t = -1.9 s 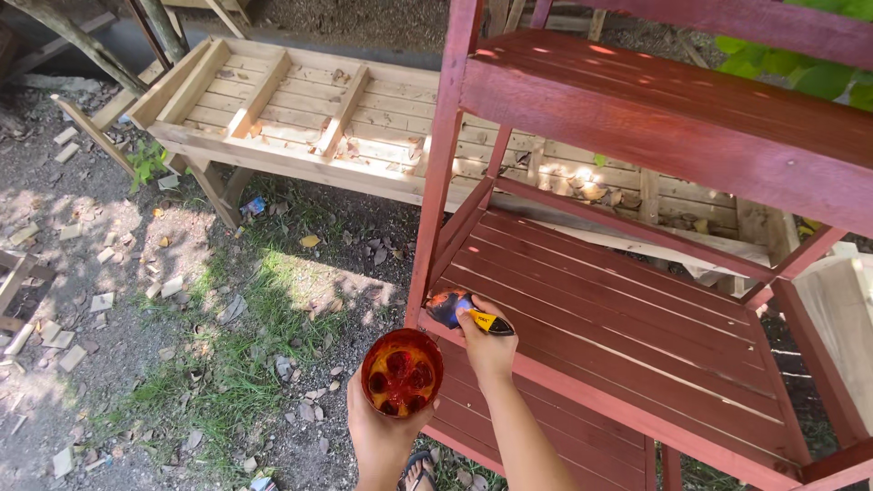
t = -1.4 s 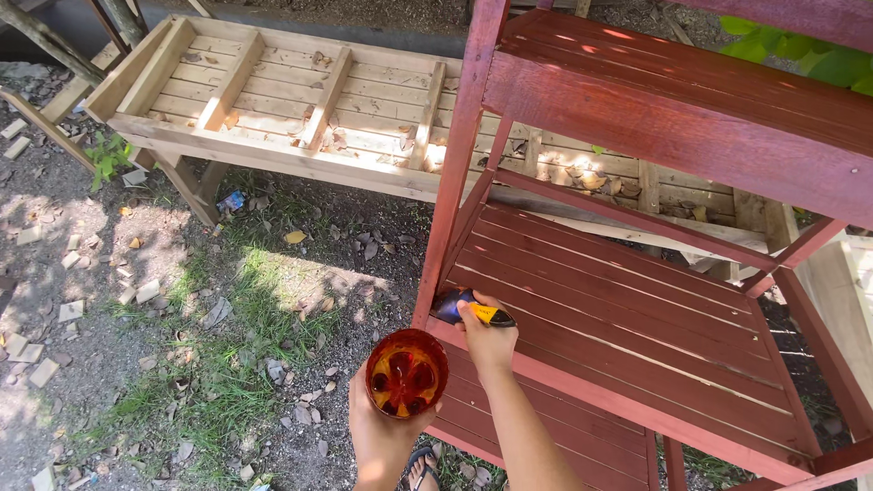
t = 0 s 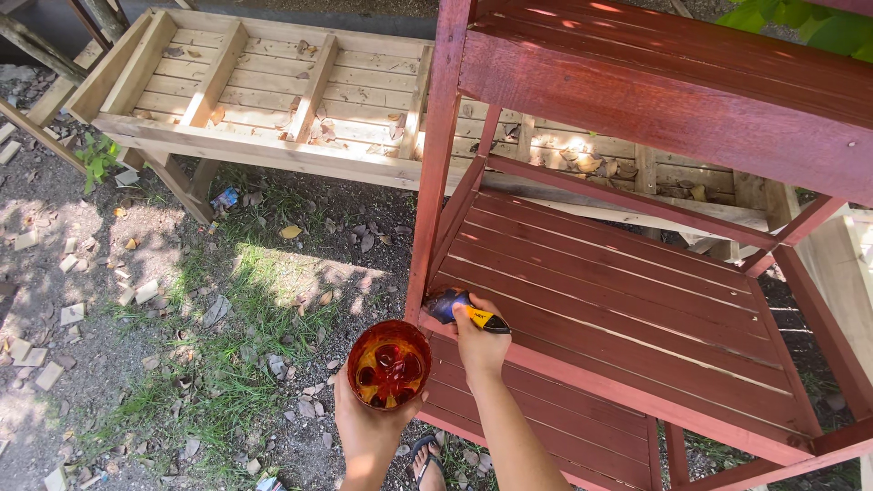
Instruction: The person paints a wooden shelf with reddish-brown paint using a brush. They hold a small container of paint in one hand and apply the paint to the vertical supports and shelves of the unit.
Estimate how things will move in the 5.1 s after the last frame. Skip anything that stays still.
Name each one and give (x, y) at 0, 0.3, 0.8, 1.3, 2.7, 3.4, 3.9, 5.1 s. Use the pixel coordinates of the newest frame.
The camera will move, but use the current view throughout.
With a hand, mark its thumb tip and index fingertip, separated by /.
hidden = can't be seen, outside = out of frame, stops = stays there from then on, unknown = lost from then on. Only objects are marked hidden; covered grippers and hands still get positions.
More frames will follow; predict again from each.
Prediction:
small red paint container: (389, 366) (390, 365) (386, 365) (396, 361) outside outside outside outside
blue and yellow paintbrush: (465, 312) (474, 302) (463, 313) (533, 294) outside outside outside outside
left hand: (425, 396)/(367, 354) (425, 396)/(367, 353) (421, 398)/(364, 354) (431, 395)/(374, 344) outside outside outside outside
right hand: (458, 307)/(467, 295) (469, 298)/(476, 290) (455, 306)/(465, 295) (539, 293)/(536, 284) outside outside outside outside

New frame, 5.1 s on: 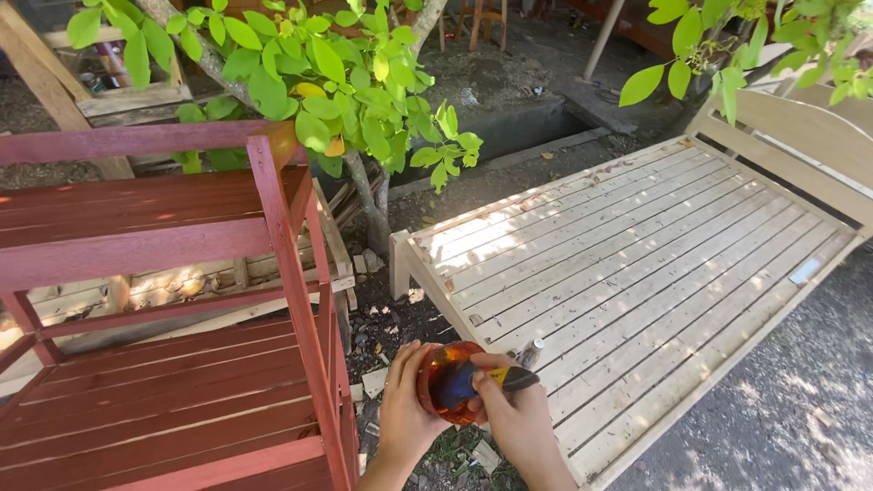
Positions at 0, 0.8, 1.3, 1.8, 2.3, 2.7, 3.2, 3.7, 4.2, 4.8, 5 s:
small red paint container: (447, 383) (448, 335) (406, 291) (385, 275) (368, 255) (367, 279) (364, 313) (379, 364) (390, 354) (359, 383) (349, 376)
blue and yellow paintbrush: (484, 379) (470, 324) (441, 271) (418, 256) (408, 229) (402, 239) (405, 257) (436, 325) (441, 300) (378, 262) (363, 243)
left hand: (465, 405)/(428, 344) (461, 346)/(426, 309) (426, 312)/(381, 275) (404, 293)/(358, 261) (395, 263)/(338, 249) (392, 287)/(336, 279) (383, 318)/(329, 318) (406, 382)/(345, 376) (418, 372)/(356, 368) (391, 380)/(327, 406) (379, 368)/(311, 399)
right hand: (480, 376)/(472, 364) (457, 332)/(453, 318) (441, 270)/(432, 266) (425, 249)/(415, 251) (401, 225)/(403, 226) (397, 232)/(391, 242) (405, 254)/(393, 257) (432, 336)/(414, 326) (438, 308)/(422, 291) (383, 256)/(373, 253) (369, 239)/(354, 231)

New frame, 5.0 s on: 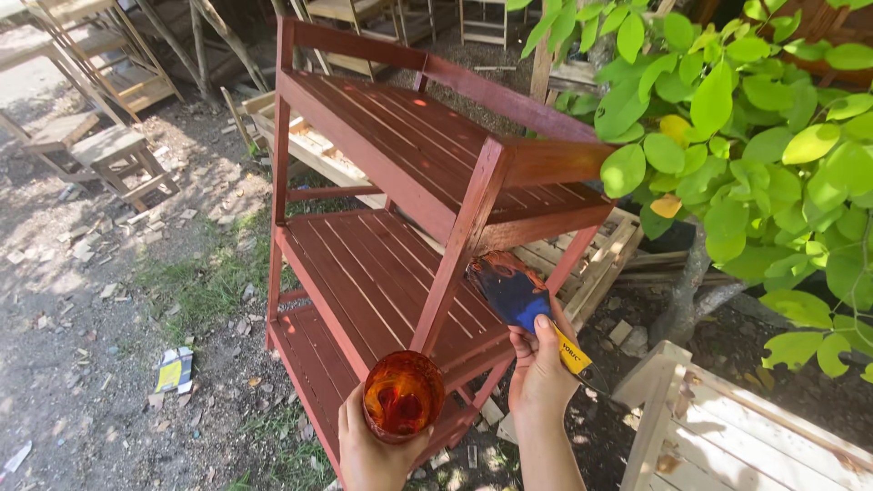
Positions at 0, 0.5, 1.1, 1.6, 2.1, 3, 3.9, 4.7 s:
small red paint container: (402, 396) (434, 317) (412, 326) (395, 348) (363, 391) (347, 435) (345, 437) (324, 482)
blue and yellow paintbrush: (537, 315) (571, 257) (542, 272) (499, 335) (478, 364) (440, 432) (434, 433) (405, 476)
left hand: (428, 422)/(364, 373) (465, 351)/(392, 299) (443, 358)/(372, 308) (427, 379)/(359, 333) (387, 421)/(333, 367) (366, 471)/(325, 412) (366, 473)/(328, 419) outside/(313, 468)
right hand: (543, 317)/(547, 297) (572, 249)/(576, 230) (546, 265)/(554, 247) (497, 333)/(513, 316) (479, 362)/(492, 347) (440, 428)/(458, 416) (432, 428)/(453, 415) (401, 475)/(421, 464)

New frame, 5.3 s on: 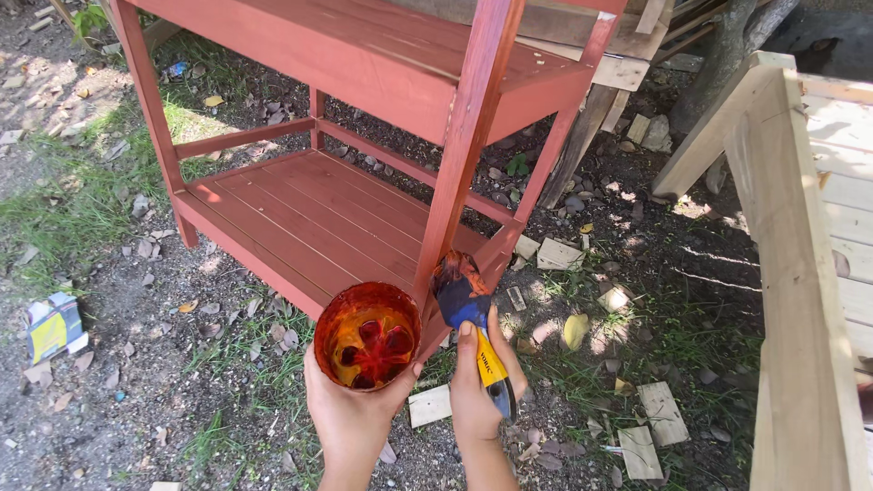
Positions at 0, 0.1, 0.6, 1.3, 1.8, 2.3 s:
small red paint container: (367, 337) (365, 346) (352, 370) (349, 412) (346, 423) (351, 431)
blue and yellow paintbrush: (473, 329) (469, 339) (456, 364) (433, 418) (420, 444) (442, 444)
left hand: (417, 364)/(343, 326) (410, 369)/(338, 335) (394, 388)/(330, 376) (391, 427)/(335, 422) (388, 433)/(332, 429) (392, 440)/(338, 438)
right hand: (469, 330)/(493, 308) (465, 338)/(488, 317) (449, 366)/(472, 345) (427, 419)/(444, 398) (415, 445)/(432, 427) (438, 443)/(452, 423)

